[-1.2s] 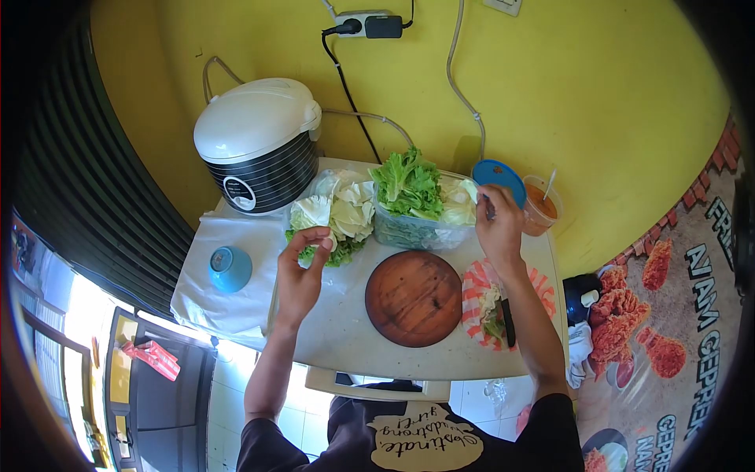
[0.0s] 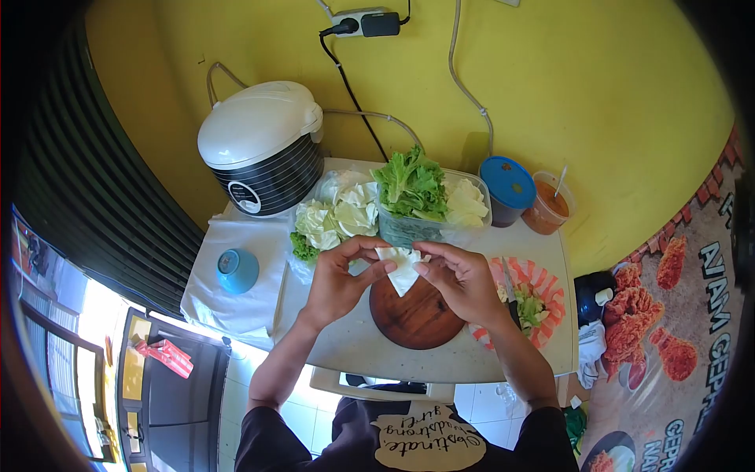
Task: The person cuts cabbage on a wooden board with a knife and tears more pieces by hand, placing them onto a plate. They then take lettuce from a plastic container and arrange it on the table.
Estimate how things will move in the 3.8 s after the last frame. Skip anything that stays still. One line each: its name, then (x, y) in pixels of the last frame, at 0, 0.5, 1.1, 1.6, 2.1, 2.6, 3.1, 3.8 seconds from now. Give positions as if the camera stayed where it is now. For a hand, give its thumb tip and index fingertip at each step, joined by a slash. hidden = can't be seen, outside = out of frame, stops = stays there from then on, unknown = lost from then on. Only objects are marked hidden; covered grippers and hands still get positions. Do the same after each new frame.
pale cabbage leaf piece: (400, 267) (467, 192) (454, 193) (463, 194) (463, 194) (463, 194) hidden hidden
pale cabbage leaf piece: hidden hidden (309, 214) (307, 212) (312, 211) (455, 220) (460, 206) (460, 209)
left hand: (390, 271)/(387, 247) (329, 241)/(323, 224) (325, 246)/(314, 223) (315, 221)/(306, 211) (320, 216)/(326, 219) (343, 240)/(344, 235) (312, 238)/(310, 225) (296, 221)/(295, 217)
right hand: (422, 264)/(420, 244) (481, 194)/(481, 186) (457, 205)/(455, 196) (465, 231)/(467, 206) (442, 251)/(440, 229) (451, 244)/(452, 230) (457, 231)/(465, 222) (462, 239)/(463, 227)

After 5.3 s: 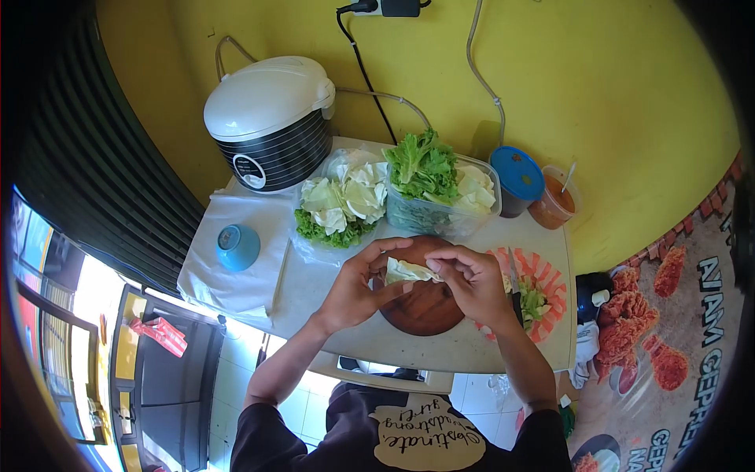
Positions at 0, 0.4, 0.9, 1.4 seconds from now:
right hand: (434, 267)/(427, 254) (431, 274)/(424, 255) (435, 273)/(427, 257) (418, 290)/(407, 269)

